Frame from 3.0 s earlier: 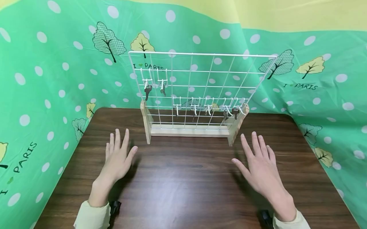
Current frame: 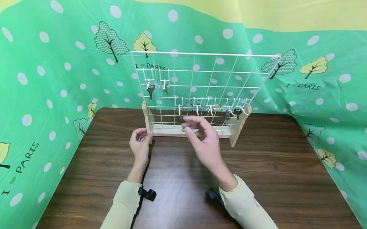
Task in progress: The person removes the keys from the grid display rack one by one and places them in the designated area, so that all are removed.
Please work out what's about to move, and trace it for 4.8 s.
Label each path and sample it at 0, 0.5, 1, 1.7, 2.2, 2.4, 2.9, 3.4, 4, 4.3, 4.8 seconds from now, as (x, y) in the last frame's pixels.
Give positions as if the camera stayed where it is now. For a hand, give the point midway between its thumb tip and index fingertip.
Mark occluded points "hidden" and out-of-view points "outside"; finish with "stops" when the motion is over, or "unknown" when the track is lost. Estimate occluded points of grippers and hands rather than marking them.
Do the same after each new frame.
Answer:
silver key with wide head: (151, 91) (151, 91) (151, 91) (151, 91) (151, 91) (151, 90) (149, 92) (150, 99) (149, 103) (149, 102) (150, 111)
right hand: (190, 124) (177, 117) (164, 111) (158, 102) (158, 97) (157, 95) (157, 95) (154, 97) (153, 100) (154, 98) (155, 109)

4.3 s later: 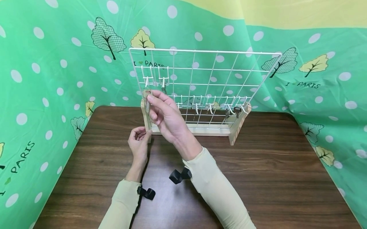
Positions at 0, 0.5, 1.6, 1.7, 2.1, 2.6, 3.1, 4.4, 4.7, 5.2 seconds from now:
silver key with wide head: (147, 100) (148, 109) (164, 134) (164, 135) (164, 140) (163, 146) (161, 150) (160, 153) stops
right hand: (152, 96) (154, 107) (168, 132) (169, 133) (169, 137) (167, 143) (166, 146) (166, 150) stops

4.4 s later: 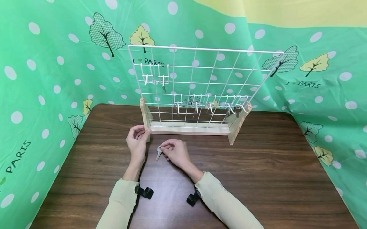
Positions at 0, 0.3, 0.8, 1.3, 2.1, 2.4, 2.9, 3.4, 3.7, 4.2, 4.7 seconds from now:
right hand: (166, 149) (165, 150) (166, 150) (166, 150) (164, 153) (164, 153) (163, 152) (163, 148) (163, 143) (165, 135) (164, 121)

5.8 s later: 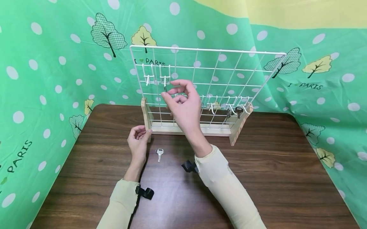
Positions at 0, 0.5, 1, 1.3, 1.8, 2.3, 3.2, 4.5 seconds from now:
silver key: (165, 87) (165, 87) (165, 85) (165, 85) (167, 84) (166, 86) (165, 92) (175, 125)
right hand: (172, 89) (169, 85) (168, 84) (169, 83) (172, 83) (173, 85) (173, 90) (184, 120)

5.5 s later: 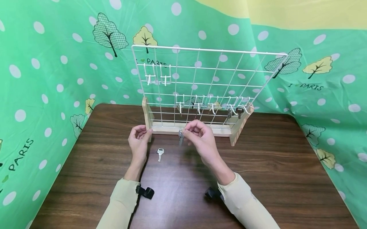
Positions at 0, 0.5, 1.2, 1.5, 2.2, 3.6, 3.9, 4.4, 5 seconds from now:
silver key: (181, 137) (178, 141) (173, 148) (172, 150) (172, 152) stops
right hand: (189, 132) (186, 136) (180, 142) (179, 145) (178, 147) stops

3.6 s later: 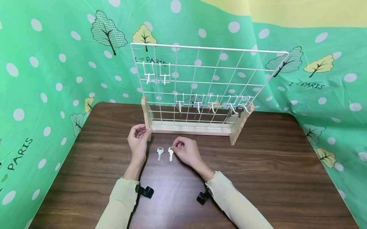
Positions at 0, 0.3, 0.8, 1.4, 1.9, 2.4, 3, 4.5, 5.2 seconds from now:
right hand: (178, 148) (178, 148) (179, 148) (179, 148) (179, 148) (179, 148) (180, 145) (187, 123) (184, 112)

